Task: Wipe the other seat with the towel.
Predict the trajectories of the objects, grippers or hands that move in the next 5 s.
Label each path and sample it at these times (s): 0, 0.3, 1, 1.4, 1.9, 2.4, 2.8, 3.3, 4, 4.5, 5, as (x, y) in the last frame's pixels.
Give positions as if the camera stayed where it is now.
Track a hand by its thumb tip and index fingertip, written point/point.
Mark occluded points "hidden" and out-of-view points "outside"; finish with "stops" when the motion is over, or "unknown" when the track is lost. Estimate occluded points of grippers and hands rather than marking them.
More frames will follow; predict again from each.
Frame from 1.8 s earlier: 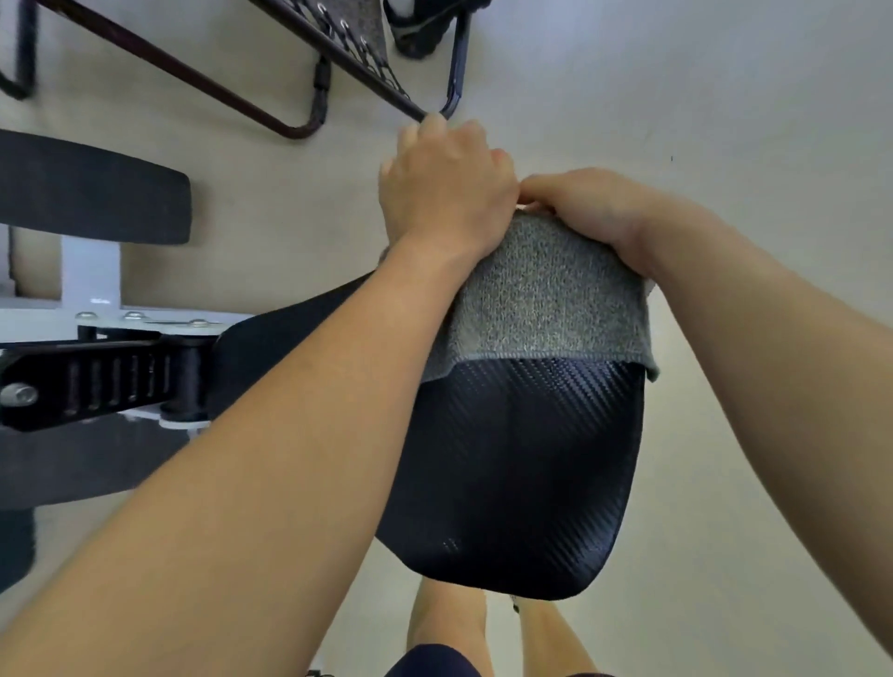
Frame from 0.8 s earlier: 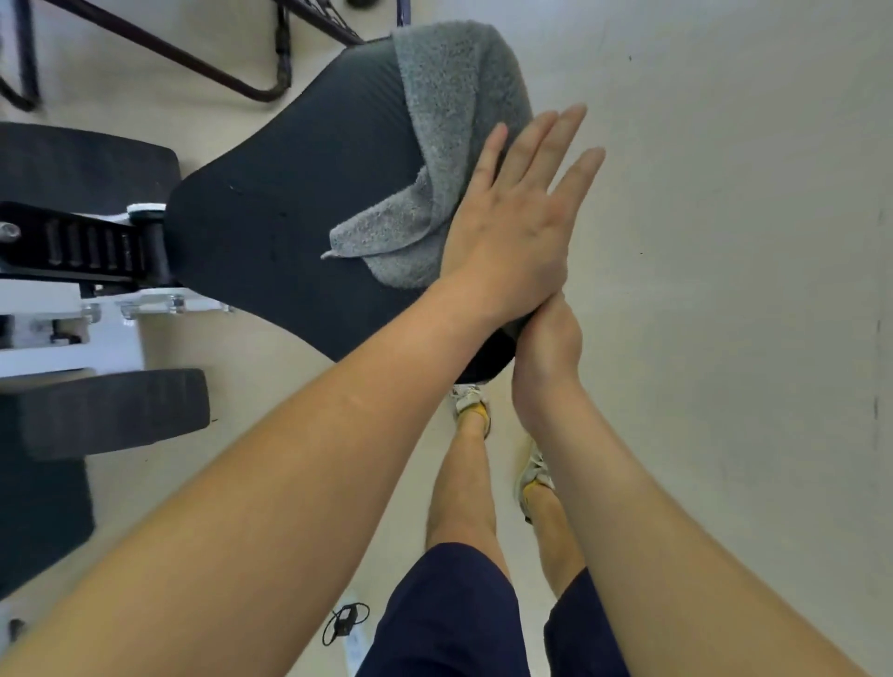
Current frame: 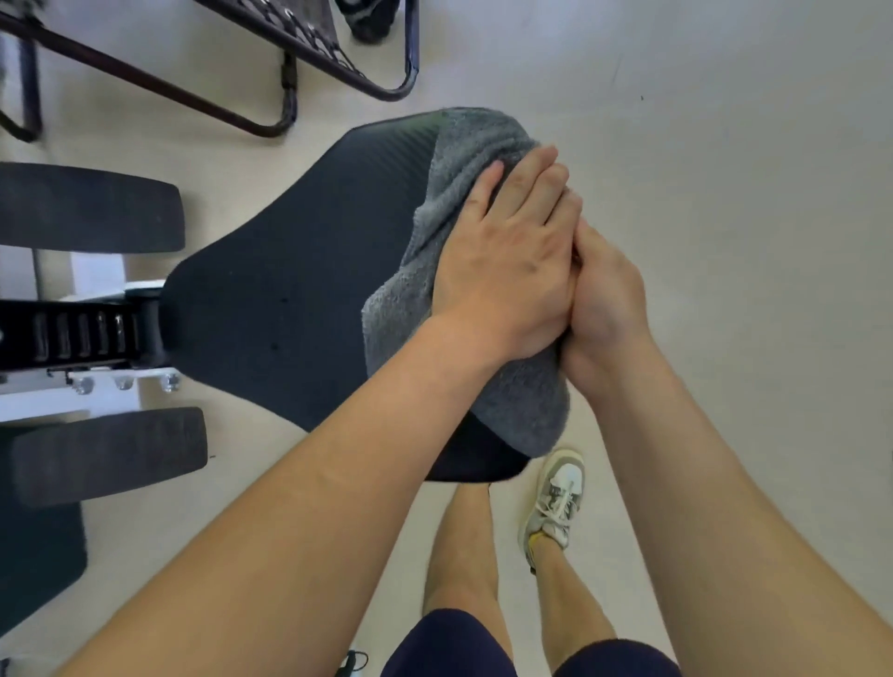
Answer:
gray towel: (458, 265) (489, 233) (372, 233) (262, 308) (376, 237) (426, 296) (289, 273) (233, 294) (253, 313) (340, 350) (251, 312)
left hand: (559, 233)/(560, 198) (517, 116)/(516, 100) (303, 139)/(306, 194) (163, 264)/(171, 259) (372, 222)/(333, 167) (440, 329)/(399, 275) (210, 217)/(235, 251) (191, 364)/(195, 352) (235, 374)/(191, 373) (288, 399)/(239, 394) (214, 399)/(244, 367)
right hand: (556, 217)/(522, 207) (512, 116)/(491, 118) (308, 134)/(347, 164) (193, 259)/(233, 263) (398, 209)/(393, 136) (466, 320)/(468, 249) (224, 208)/(266, 223) (142, 344)/(186, 340) (221, 354)/(189, 308) (322, 403)/(286, 343) (232, 401)/(186, 381)

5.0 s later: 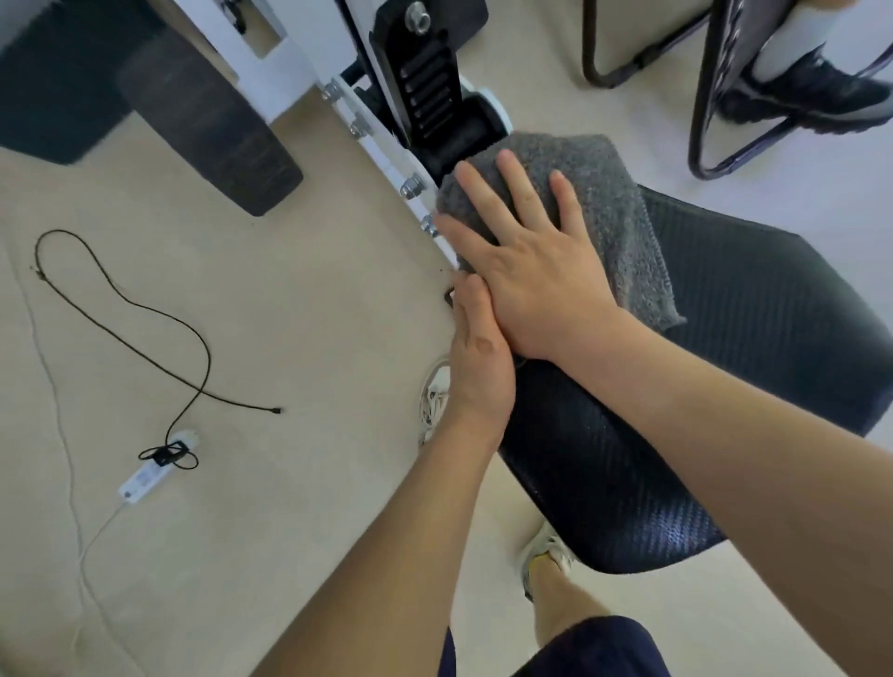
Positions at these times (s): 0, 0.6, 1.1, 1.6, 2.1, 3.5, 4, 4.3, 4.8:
gray towel: (565, 237) (634, 481) (629, 470) (627, 532) (709, 495) (806, 351) (811, 293) (693, 263) (524, 211)
left hand: (482, 266)/(479, 249) (589, 577)/(574, 505) (535, 462)/(534, 426) (609, 534)/(589, 509) (712, 522)/(722, 499) (871, 376)/(872, 331) (812, 220)/(744, 244) (684, 166)/(631, 204) (517, 117)/(484, 166)
right hand: (466, 270)/(447, 212) (585, 558)/(557, 493) (559, 523)/(567, 480) (597, 560)/(629, 532) (751, 496)/(796, 467) (864, 355)/(869, 337) outside/(836, 277) (741, 205)/(731, 223) (519, 162)/(525, 162)

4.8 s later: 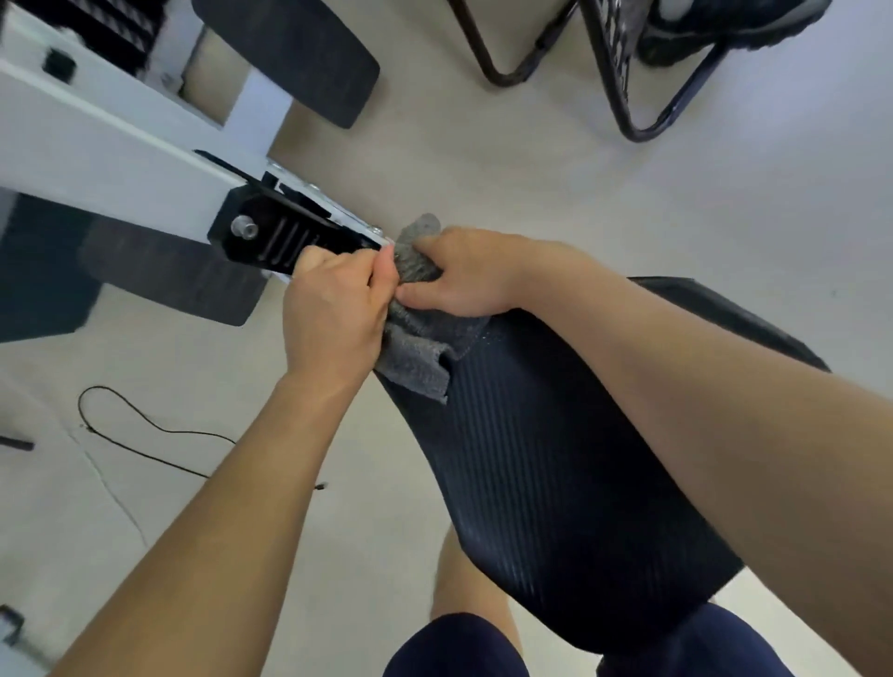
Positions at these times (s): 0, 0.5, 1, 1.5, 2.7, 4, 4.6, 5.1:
gray towel: (421, 321) (420, 308) (424, 376) (532, 518) (657, 548) (472, 432) (680, 510) outside
left hand: (379, 248)/(369, 296) (357, 383)/(367, 408) (364, 368)/(408, 356) (481, 542)/(457, 506) (565, 567)/(532, 530) (288, 593)/(294, 560) outside/(727, 670) outside
right hand: (395, 288)/(414, 266) (366, 391)/(350, 345) (390, 422)/(358, 338) (526, 624)/(486, 523) (691, 556)/(642, 462) (571, 263)/(542, 237) outside outside

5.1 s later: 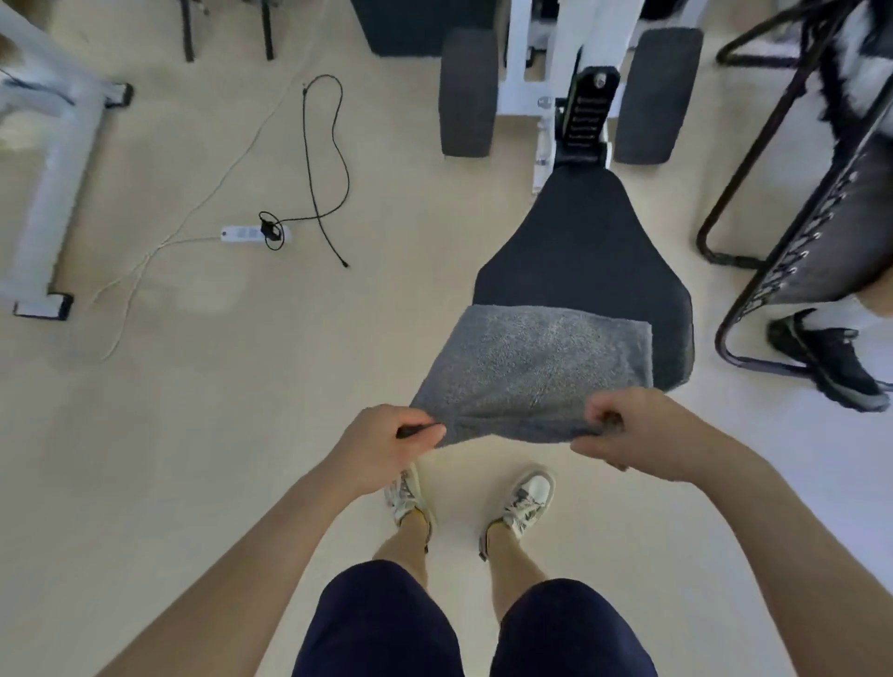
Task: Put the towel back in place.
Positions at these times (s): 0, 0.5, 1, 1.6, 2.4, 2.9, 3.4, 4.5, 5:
gray towel: (537, 374) (190, 480) outside outside outside outside outside outside outside
left hand: (443, 429)/(435, 451) (79, 523)/(81, 505) outside outside outside outside outside outside outside
right hand: (572, 443)/(611, 434) (276, 385)/(252, 383) outside outside outside outside outside outside outside

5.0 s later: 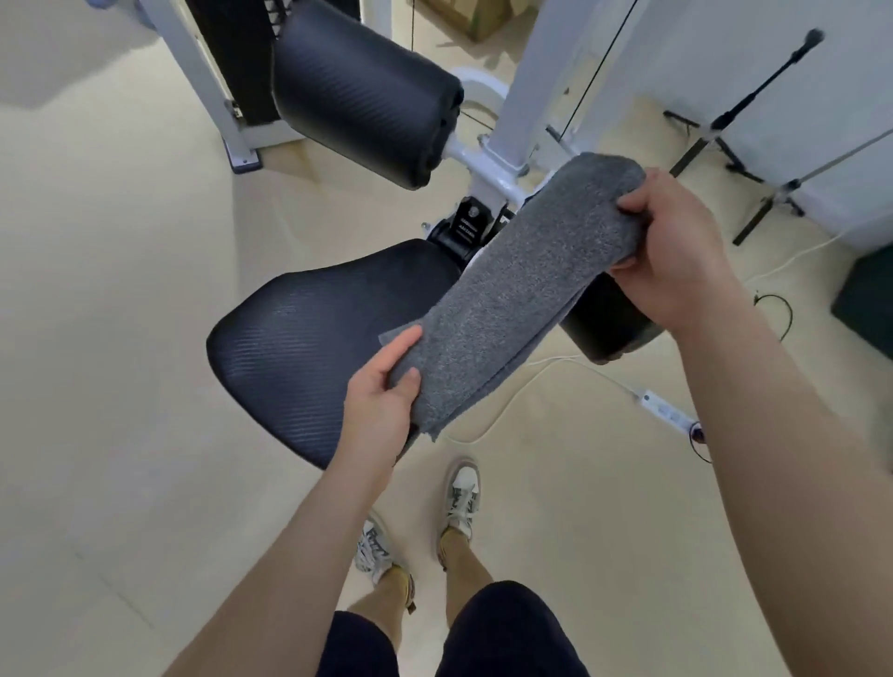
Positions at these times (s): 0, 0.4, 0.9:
gray towel: (519, 289) (597, 267) (594, 268)
left hand: (416, 372)/(422, 326) (509, 363)/(512, 301) (563, 317)/(574, 275)
right hand: (618, 210)/(631, 200) (692, 217)/(725, 204) (619, 263)/(641, 226)

